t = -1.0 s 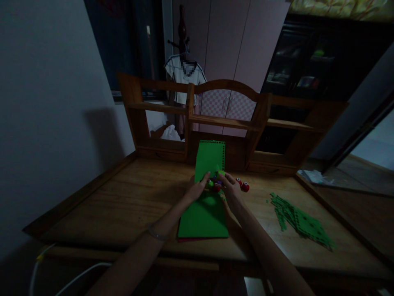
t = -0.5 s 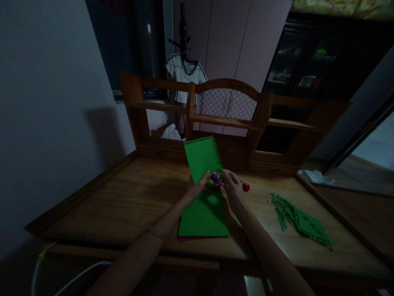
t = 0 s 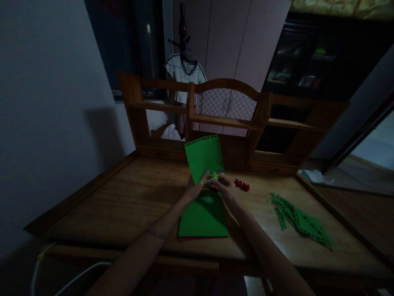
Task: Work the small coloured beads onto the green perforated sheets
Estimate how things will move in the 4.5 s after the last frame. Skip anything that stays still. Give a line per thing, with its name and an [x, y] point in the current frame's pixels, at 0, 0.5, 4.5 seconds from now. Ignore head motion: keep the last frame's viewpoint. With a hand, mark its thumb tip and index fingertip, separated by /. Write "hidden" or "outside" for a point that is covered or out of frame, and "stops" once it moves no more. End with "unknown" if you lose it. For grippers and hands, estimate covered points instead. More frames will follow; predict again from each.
green perforated paper sheet: [204, 158] [206, 159] [214, 163]
left hand: [208, 173]/[209, 173] [210, 173]/[209, 172] [212, 176]/[216, 183]
right hand: [215, 180]/[213, 177] [215, 180]/[214, 178] [216, 179]/[216, 185]

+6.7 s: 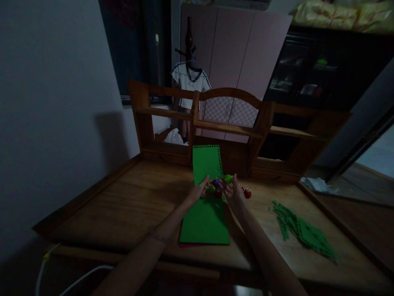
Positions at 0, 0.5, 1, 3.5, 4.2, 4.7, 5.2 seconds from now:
green perforated paper sheet: [207, 164] [212, 163] [213, 166] hidden [174, 162] [181, 158] [193, 158]
small lime-green craft punch: [228, 178] [234, 177] [237, 176] [233, 191] [230, 192] stops
left hand: [208, 177]/[209, 190] [206, 175]/[205, 181] [207, 177]/[207, 177] unknown
right hand: [235, 177]/[227, 179] [240, 175]/[234, 177] [244, 174]/[238, 177] [228, 187]/[228, 189] [230, 187]/[228, 189] [249, 182]/[247, 178] [230, 178]/[231, 176]

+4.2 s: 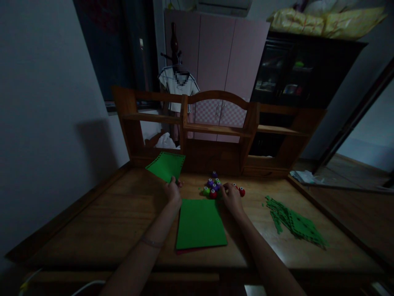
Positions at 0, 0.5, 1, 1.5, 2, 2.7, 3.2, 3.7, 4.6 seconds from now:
green perforated paper sheet: [166, 167] [173, 162] [185, 161] [193, 162] [196, 165] [203, 167] stops
small purple craft punch: hidden hidden hidden hidden [226, 174] [223, 178] [222, 177] [216, 177] [217, 178]
left hand: [175, 175]/[176, 180] [178, 174]/[180, 180] [187, 174]/[188, 181] [193, 174]/[194, 182] [197, 177]/[196, 183] [207, 182]/[204, 187] [207, 183]/[206, 196] stops
right hand: [224, 187]/[223, 189] [241, 181]/[240, 177] [223, 178]/[224, 176] [212, 181]/[212, 181] [226, 175]/[226, 172] [219, 180]/[220, 176] [221, 179]/[220, 175] [217, 182]/[217, 177] [216, 182]/[219, 178]

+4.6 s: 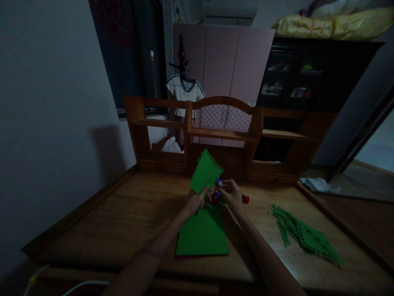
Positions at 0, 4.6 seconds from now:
green perforated paper sheet: [206, 173] [215, 178]
left hand: [207, 188]/[209, 201] [209, 189]/[210, 193]
right hand: [219, 187]/[222, 183] [216, 189]/[218, 194]

